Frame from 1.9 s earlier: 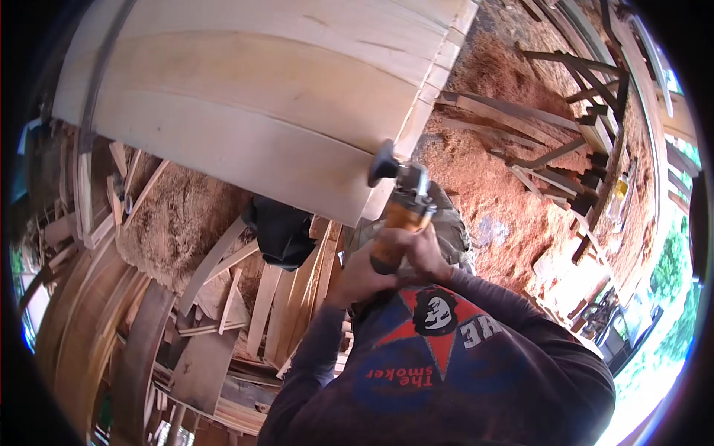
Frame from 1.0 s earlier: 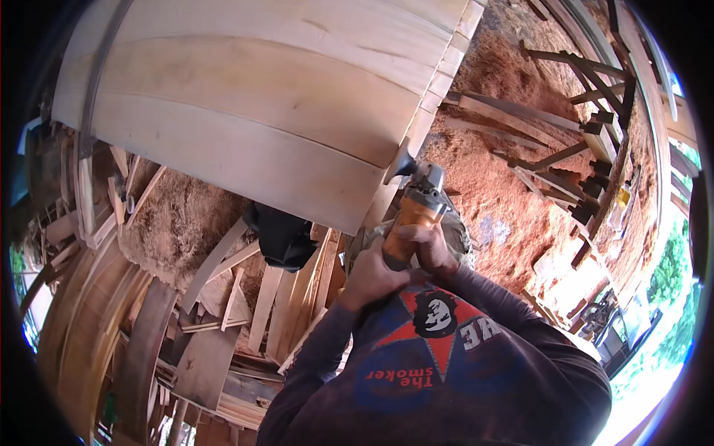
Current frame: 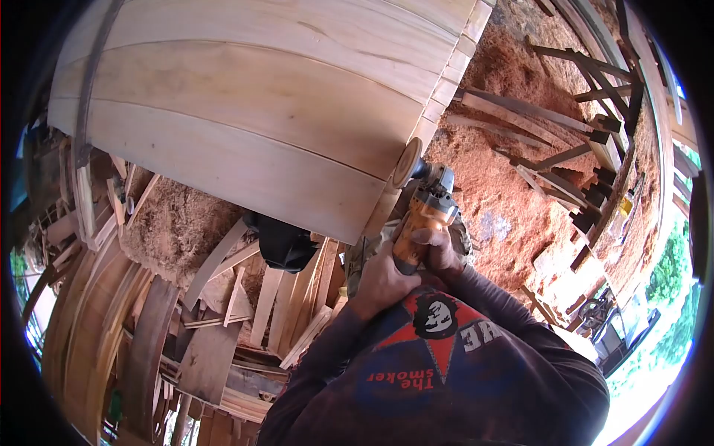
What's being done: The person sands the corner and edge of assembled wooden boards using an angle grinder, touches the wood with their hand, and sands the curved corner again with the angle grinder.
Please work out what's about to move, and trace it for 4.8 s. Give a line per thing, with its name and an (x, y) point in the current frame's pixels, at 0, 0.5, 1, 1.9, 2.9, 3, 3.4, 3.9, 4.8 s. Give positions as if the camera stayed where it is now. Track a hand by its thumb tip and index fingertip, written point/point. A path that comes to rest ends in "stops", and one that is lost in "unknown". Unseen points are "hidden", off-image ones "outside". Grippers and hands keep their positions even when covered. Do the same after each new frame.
orange angle grinder with sanding disc: (430, 209) (409, 201) (445, 193) (424, 177) (454, 170) (449, 167) (458, 182) (449, 178) (453, 186)
left hand: (419, 272)/(395, 238) (407, 278)/(403, 241) (434, 257)/(411, 218) (419, 258)/(417, 226) (443, 238)/(423, 212) (441, 240)/(429, 209) (443, 251)/(426, 219) (438, 247)/(415, 225) (439, 253)/(417, 226)
right hand: (418, 236)/(404, 214) (390, 238)/(384, 222) (437, 216)/(420, 197) (405, 213)/(407, 195) (441, 183)/(431, 176) (433, 182)/(428, 172) (442, 198)/(430, 189) (437, 192)/(424, 190) (436, 208)/(425, 198)

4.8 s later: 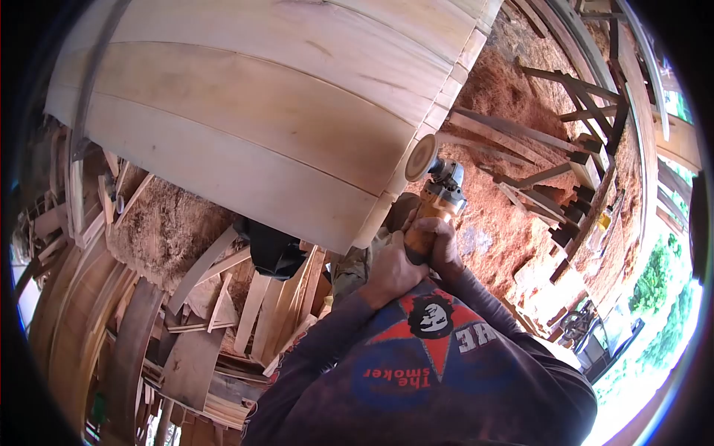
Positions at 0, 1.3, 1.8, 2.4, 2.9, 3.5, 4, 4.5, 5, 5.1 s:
orange angle grinder with sanding disc: (440, 203) (429, 214) (420, 220) (442, 200) (448, 179) (448, 175) (455, 168) (438, 168) (465, 161) (463, 159)
left hand: (425, 264)/(405, 239) (418, 276)/(396, 242) (412, 282)/(391, 236) (425, 263)/(407, 239) (433, 244)/(411, 222) (436, 242)/(427, 212) (444, 231)/(421, 210) (439, 238)/(434, 207) (449, 225)/(426, 202) (449, 223)/(426, 201)
right hand: (424, 223)/(414, 213) (413, 236)/(403, 227) (405, 240)/(396, 233) (427, 221)/(417, 213) (435, 198)/(423, 190) (431, 193)/(425, 186) (444, 185)/(433, 179) (425, 185)/(426, 173) (451, 179)/(440, 171) (449, 177)/(439, 169)

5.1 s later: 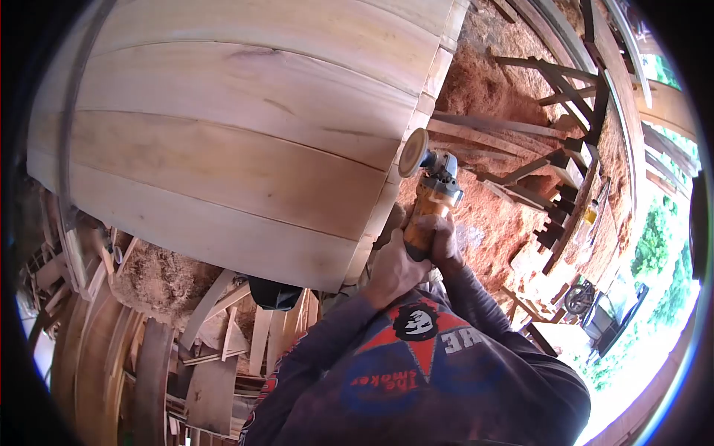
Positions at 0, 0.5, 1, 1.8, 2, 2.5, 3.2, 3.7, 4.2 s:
orange angle grinder with sanding disc: (435, 197) (422, 189) (441, 182) (450, 181) (447, 172) (444, 163) (452, 157) (434, 154) (459, 140)
left hand: (427, 261)/(403, 241) (420, 257)/(411, 227) (437, 247)/(410, 226) (440, 250)/(422, 219) (443, 241)/(416, 212) (434, 233)/(416, 202) (448, 223)/(421, 200) (441, 225)/(433, 197) (455, 210)/(427, 186)
right hand: (422, 220)/(413, 210) (404, 213)/(405, 199) (429, 201)/(419, 194) (431, 200)/(425, 193) (436, 193)/(425, 186) (427, 181)/(420, 176) (443, 174)/(432, 164) (418, 172)/(421, 156) (450, 158)/(436, 152)

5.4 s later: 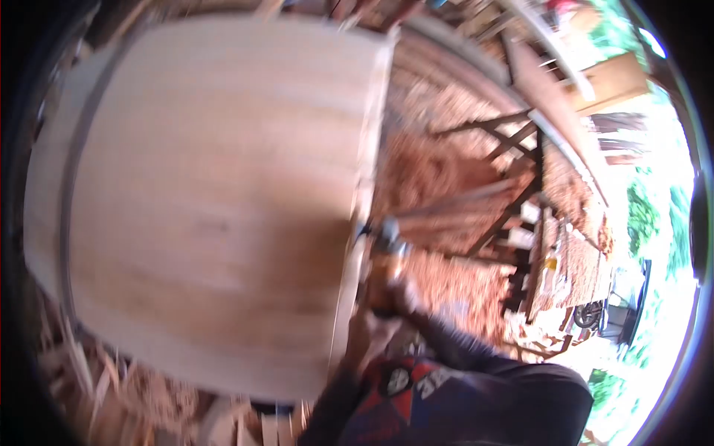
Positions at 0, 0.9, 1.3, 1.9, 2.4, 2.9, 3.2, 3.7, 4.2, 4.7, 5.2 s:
orange angle grinder with sanding disc: (386, 261) (454, 234) (483, 244) (500, 260) (464, 247) (496, 259) (505, 280) stops
left hand: (400, 317)/(378, 298) (444, 304)/(420, 288) (457, 306)/(441, 299) (359, 250)/(342, 225) (322, 258)/(305, 239) (240, 270)/(219, 256) stops
right hand: (384, 279)/(376, 268) (450, 249)/(440, 235) (480, 263)/(475, 246) (501, 262)/(487, 252) (472, 255)/(445, 243) (493, 272)/(480, 260) (502, 289)/(492, 271) (502, 295)/(492, 283) (505, 295)/(493, 279) (509, 297)/(494, 273) (508, 295)/(494, 268)

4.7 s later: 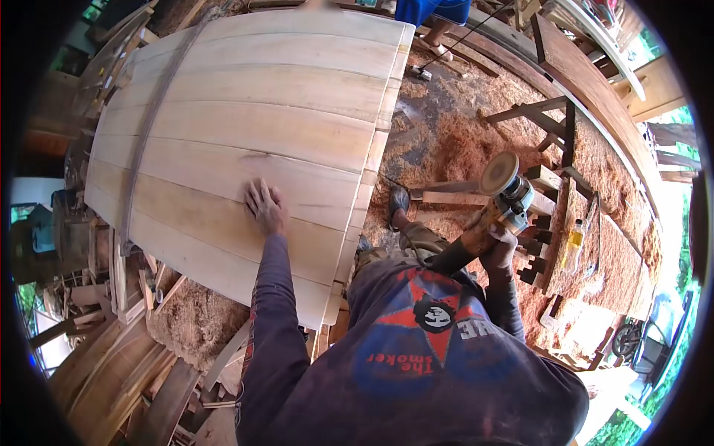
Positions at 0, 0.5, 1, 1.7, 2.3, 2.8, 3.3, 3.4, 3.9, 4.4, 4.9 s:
orange angle grinder with sanding disc: (494, 219) (500, 221) (504, 216) (498, 220) (491, 225) (491, 240) (454, 231) (447, 229) (465, 230) (494, 206) (490, 141)
left hand: (276, 189)/(260, 178) (275, 190)/(260, 179) (273, 192)/(258, 180) (287, 195)/(271, 182) (362, 174)/(348, 151) (362, 175)/(351, 153) (329, 294)/(315, 277) (326, 310)/(312, 294) (334, 279)/(325, 260) (357, 193)/(352, 167) (380, 104)/(375, 86)
right hand: (493, 227)/(485, 207) (496, 229)/(489, 206) (494, 227)/(487, 210) (491, 231)/(484, 209) (487, 234)/(481, 213) (484, 251)/(479, 225) (454, 241)/(444, 217) (451, 238)/(440, 216) (465, 239)/(455, 215) (493, 211)/(484, 195) (487, 142)/(475, 137)

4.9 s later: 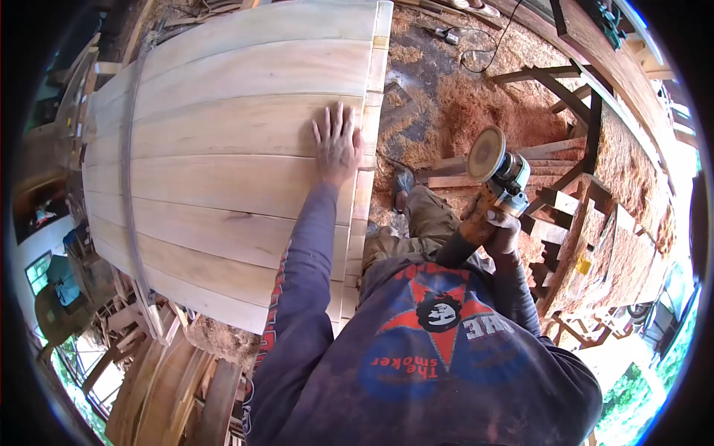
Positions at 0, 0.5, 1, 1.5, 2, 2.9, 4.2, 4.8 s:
orange angle grinder with sanding disc: (496, 203) (509, 187) (481, 239) (451, 279) (459, 292) (467, 156) (518, 121) (538, 236)
left hand: (360, 133)/(349, 108) (365, 105)/(350, 79) (403, 240)/(399, 220) (418, 330)/(429, 297) (417, 333)/(426, 300) (441, 236)/(439, 220) (471, 220)/(470, 165) (571, 198)/(562, 182)
right hand: (491, 214)/(479, 189) (505, 199)/(492, 174) (477, 257)/(468, 223) (444, 301)/(438, 266) (444, 322)/(441, 285) (462, 169)/(449, 159) (548, 131)/(513, 114) (550, 215)/(506, 205)

